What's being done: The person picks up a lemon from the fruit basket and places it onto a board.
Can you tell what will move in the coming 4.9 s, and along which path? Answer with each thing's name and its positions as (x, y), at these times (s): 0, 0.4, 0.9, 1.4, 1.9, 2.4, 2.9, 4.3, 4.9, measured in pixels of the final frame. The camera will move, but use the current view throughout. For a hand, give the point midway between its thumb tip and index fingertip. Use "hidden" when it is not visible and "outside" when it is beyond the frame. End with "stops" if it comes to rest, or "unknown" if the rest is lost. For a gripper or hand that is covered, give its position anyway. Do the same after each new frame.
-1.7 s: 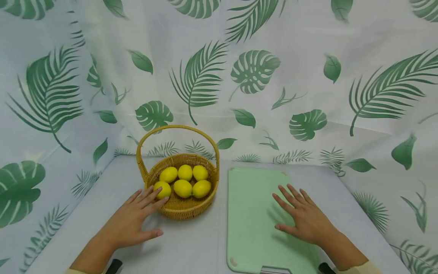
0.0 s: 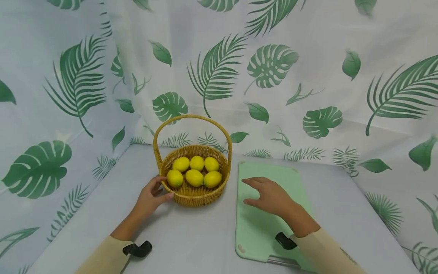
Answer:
yellow lemon: (213, 180) (213, 180) (213, 180) (213, 180) (210, 182) (207, 185) (207, 188) (215, 181) (229, 179)
right hand: (251, 191) (239, 184) (224, 180) (213, 179) (216, 180) (211, 187) (213, 186) (220, 182) (232, 180)

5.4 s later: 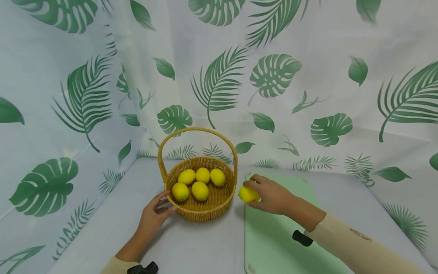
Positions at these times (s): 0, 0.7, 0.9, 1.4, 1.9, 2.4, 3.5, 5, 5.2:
yellow lemon: (249, 194) (259, 193) (260, 192) (261, 186) (261, 184) (260, 183) (261, 183) (265, 184) (265, 184)
right hand: (252, 195) (262, 194) (264, 193) (265, 188) (266, 184) (265, 183) (267, 183) (262, 188) (258, 189)

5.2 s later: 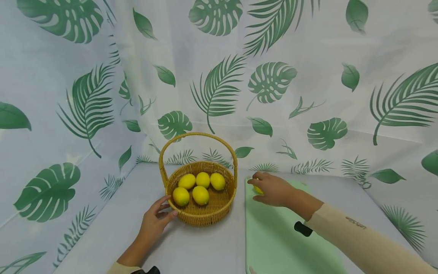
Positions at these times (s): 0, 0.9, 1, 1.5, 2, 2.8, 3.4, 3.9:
right hand: (257, 192) (232, 197) (230, 197) (216, 201) (210, 197) (205, 195) (212, 197) (212, 196)

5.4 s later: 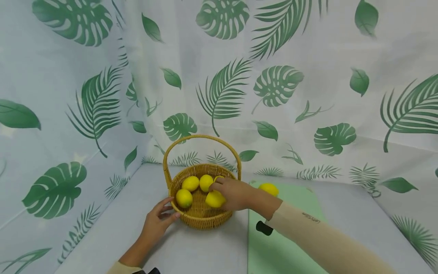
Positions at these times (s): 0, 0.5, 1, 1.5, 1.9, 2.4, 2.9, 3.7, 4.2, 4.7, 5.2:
yellow lemon: (216, 199) (225, 194) (233, 195) (242, 193) (249, 193) (261, 188) (278, 190) (290, 193) (296, 195) stops
right hand: (223, 199) (231, 195) (241, 195) (249, 194) (256, 194) (267, 190) (283, 192) (298, 193) (303, 195) stops

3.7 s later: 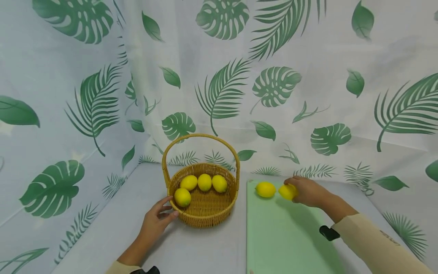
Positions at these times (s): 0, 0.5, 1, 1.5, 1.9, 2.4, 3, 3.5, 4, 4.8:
yellow lemon: (287, 192) (293, 193) (292, 193) (291, 193) (293, 193) (292, 193) (291, 194) (292, 195) (295, 196) (295, 196)
right hand: (295, 192) (300, 194) (299, 193) (298, 195) (298, 194) (297, 194) (296, 196) (295, 194) (292, 192) (267, 194)

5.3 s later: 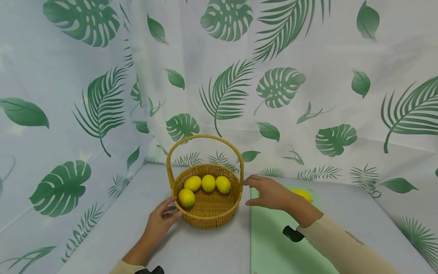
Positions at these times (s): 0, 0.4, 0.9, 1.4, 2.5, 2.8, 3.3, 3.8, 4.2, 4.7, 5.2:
yellow lemon: (186, 198) (186, 198) (186, 198) (186, 198) (186, 197) (186, 197) (188, 200) (189, 200) (194, 200) (201, 201) (203, 204)
right hand: (249, 195) (232, 196) (217, 194) (211, 192) (194, 194) (192, 197) (196, 201) (198, 199) (199, 197) (208, 200) (212, 202)

